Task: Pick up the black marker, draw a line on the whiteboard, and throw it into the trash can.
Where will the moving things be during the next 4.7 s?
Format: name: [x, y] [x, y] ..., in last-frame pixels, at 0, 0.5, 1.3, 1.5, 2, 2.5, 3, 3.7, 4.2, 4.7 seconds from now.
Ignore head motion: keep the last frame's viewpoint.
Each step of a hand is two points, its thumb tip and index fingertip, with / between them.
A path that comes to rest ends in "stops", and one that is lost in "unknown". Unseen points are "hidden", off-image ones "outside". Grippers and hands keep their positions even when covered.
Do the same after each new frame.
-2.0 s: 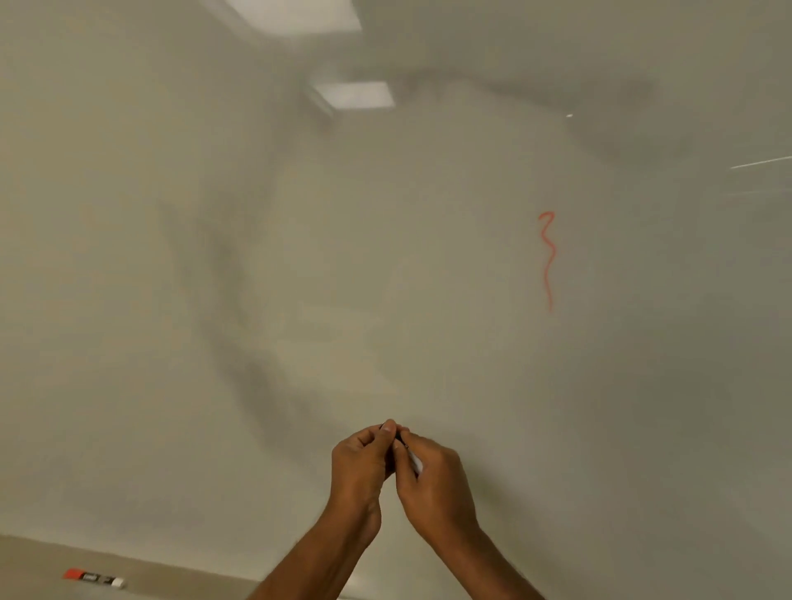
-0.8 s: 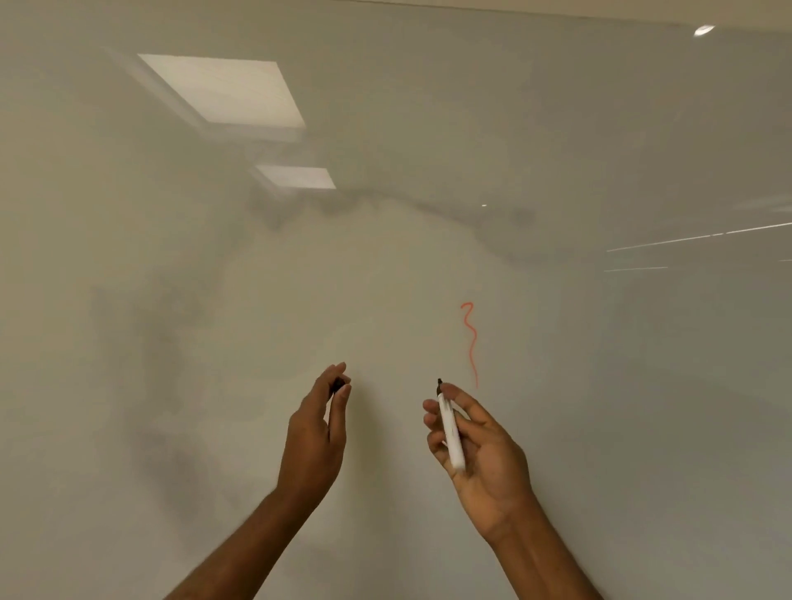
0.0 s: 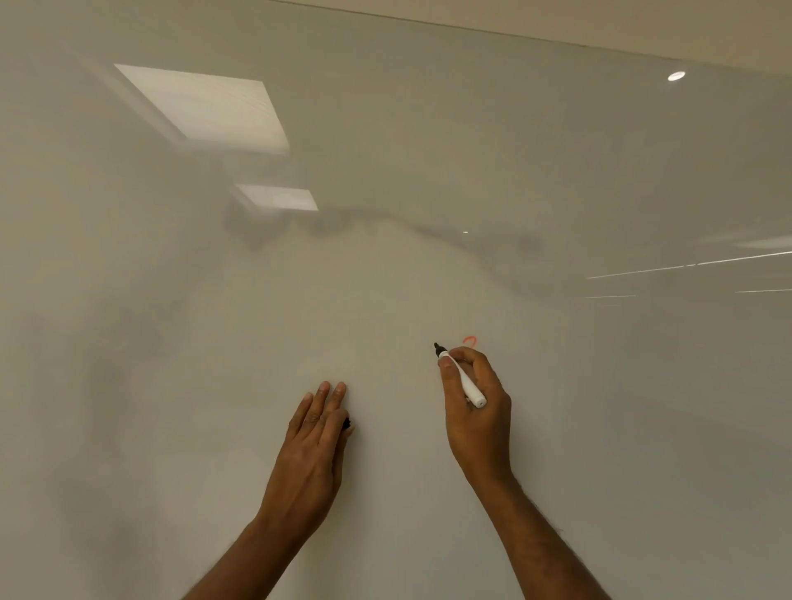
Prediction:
slim black-capped white marker: [460, 377] [482, 458] [424, 541] [395, 549] outside outside outside outside outside outside
left hand: [345, 430]/[343, 390] [348, 428]/[343, 391] [345, 463]/[359, 450] [337, 489]/[353, 474] [131, 560]/[166, 543] outside outside outside outside outside
right hand: [447, 360]/[446, 360] [466, 439]/[465, 437] [409, 534]/[393, 509] [389, 553]/[371, 525] outside/[145, 591] outside outside outside outside outside

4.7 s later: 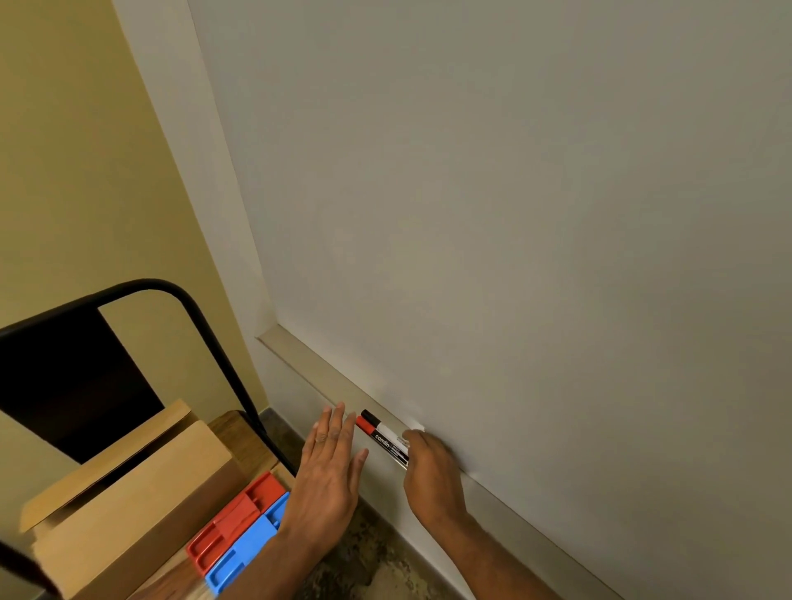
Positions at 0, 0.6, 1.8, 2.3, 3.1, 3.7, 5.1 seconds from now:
left hand: [364, 453]/[348, 408] [519, 564]/[496, 484] outside unknown
right hand: [403, 460]/[402, 433] outside/[542, 568] outside unknown

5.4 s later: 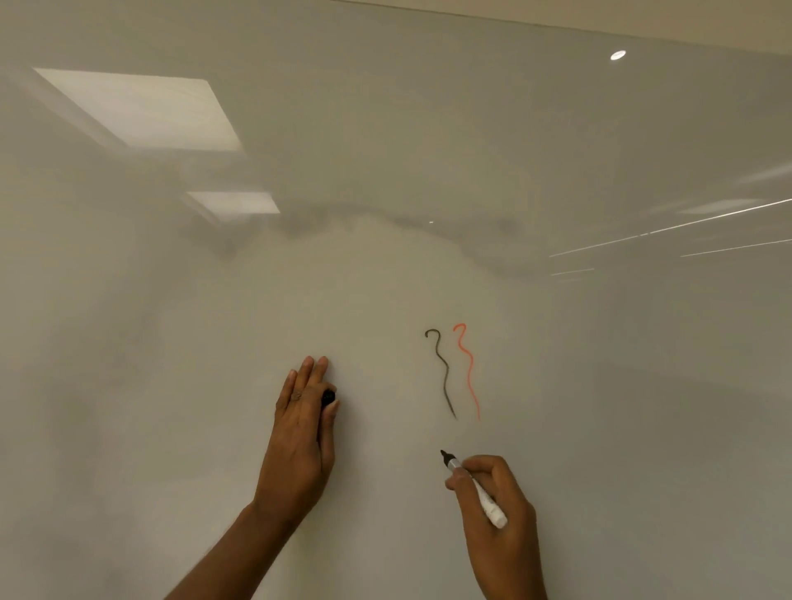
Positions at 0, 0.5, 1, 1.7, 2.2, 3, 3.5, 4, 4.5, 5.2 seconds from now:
thick black-capped white marker: [475, 491] [476, 519] outside hidden hidden outside outside outside outside hidden
left hand: [328, 399]/[331, 371] [375, 427]/[391, 415] [393, 518]/[414, 498] outside outside outside outside outside outside outside
right hand: [454, 476]/[456, 479] [453, 515]/[433, 481] [468, 594]/[437, 563] outside outside outside outside outside outside outside

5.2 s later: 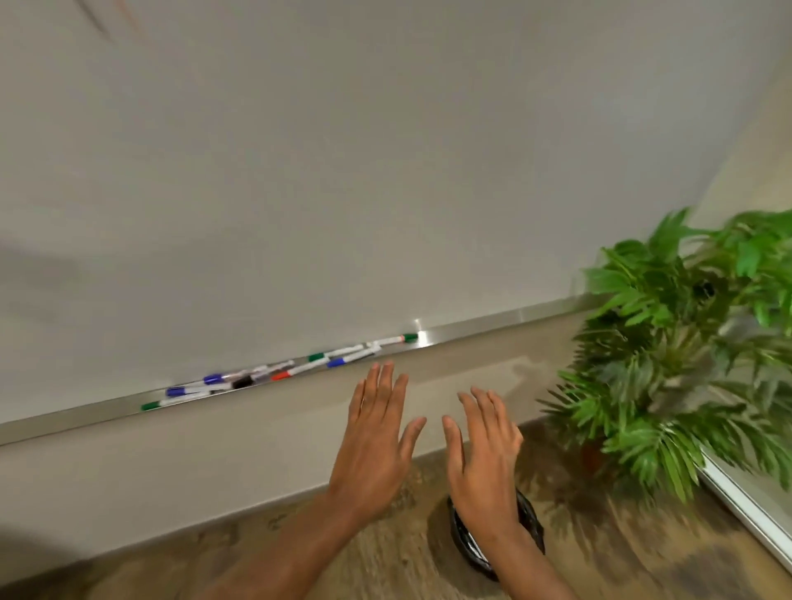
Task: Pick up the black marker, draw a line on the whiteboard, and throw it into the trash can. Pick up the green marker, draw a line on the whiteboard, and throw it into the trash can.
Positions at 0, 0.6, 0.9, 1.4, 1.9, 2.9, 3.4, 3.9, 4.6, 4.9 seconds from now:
green-capped white marker: [176, 401] [176, 401] [176, 401] [176, 401] [176, 403] [110, 371] [60, 314] [43, 265] outside outside
left hand: [420, 415]/[401, 370] [100, 456]/[79, 398] [47, 444]/[32, 400] [52, 408]/[25, 381] [44, 415]/[23, 390] [51, 356]/[62, 353] [2, 291]/[30, 294] outside outside outside
right hand: [452, 422]/[459, 398] [156, 420]/[185, 383] [128, 407]/[135, 380] [155, 401]/[148, 384] [155, 401]/[142, 395] [83, 363]/[77, 353] [17, 309]/outside outside outside outside

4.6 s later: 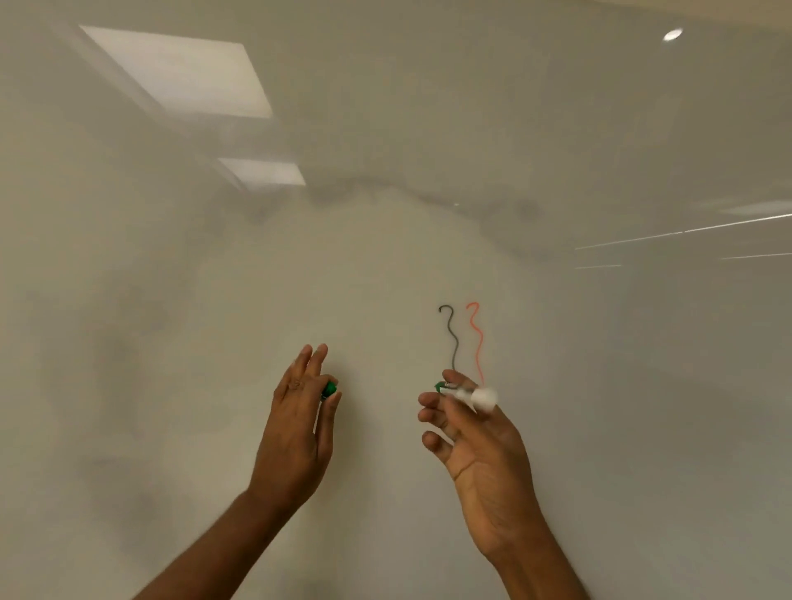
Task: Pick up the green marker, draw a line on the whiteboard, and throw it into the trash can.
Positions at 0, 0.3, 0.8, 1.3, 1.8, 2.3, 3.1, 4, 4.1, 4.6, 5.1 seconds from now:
green-capped white marker: [467, 396] [470, 365] [450, 350] [481, 435] [412, 495] [376, 561] outside outside outside outside outside
left hand: [335, 396]/[338, 382] [335, 386]/[338, 378] [333, 386]/[337, 378] [336, 386]/[338, 364] [340, 417]/[354, 408] [318, 478]/[348, 468] outside outside outside outside outside
right hand: [450, 401]/[439, 379] [459, 343]/[446, 345] [436, 336]/[435, 331] [461, 416]/[463, 418] [394, 489]/[380, 456] [360, 546]/[339, 517] outside outside outside outside outside

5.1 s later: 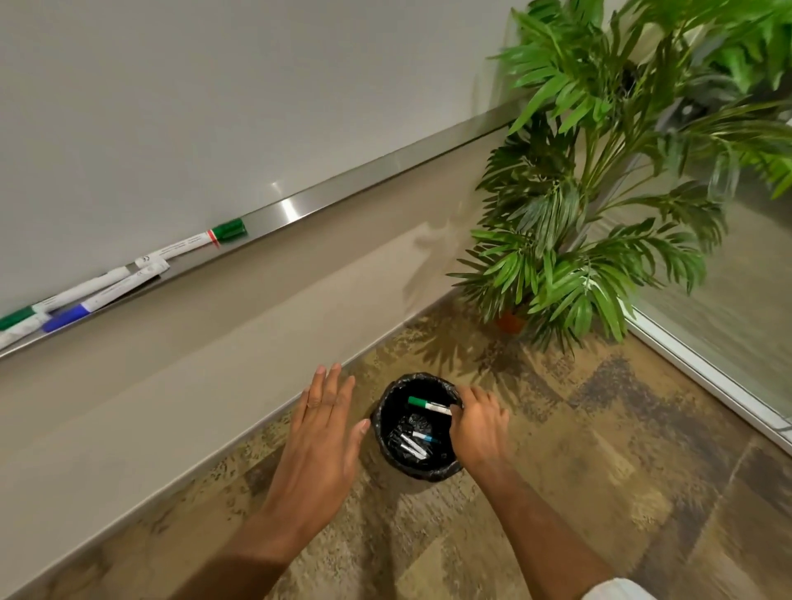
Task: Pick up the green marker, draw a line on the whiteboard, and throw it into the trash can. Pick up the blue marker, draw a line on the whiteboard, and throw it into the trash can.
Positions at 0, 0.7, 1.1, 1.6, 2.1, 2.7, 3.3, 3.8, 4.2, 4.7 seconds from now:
green-capped white marker: [432, 406] [422, 466] hidden hidden hidden hidden hidden hidden hidden hidden
left hand: [362, 420]/[348, 374] [328, 438]/[308, 377] [29, 468]/[16, 378] outside outside outside unknown
right hand: [458, 404]/[459, 386] [434, 421]/[436, 404] [172, 431]/[183, 393] outside outside outside unknown

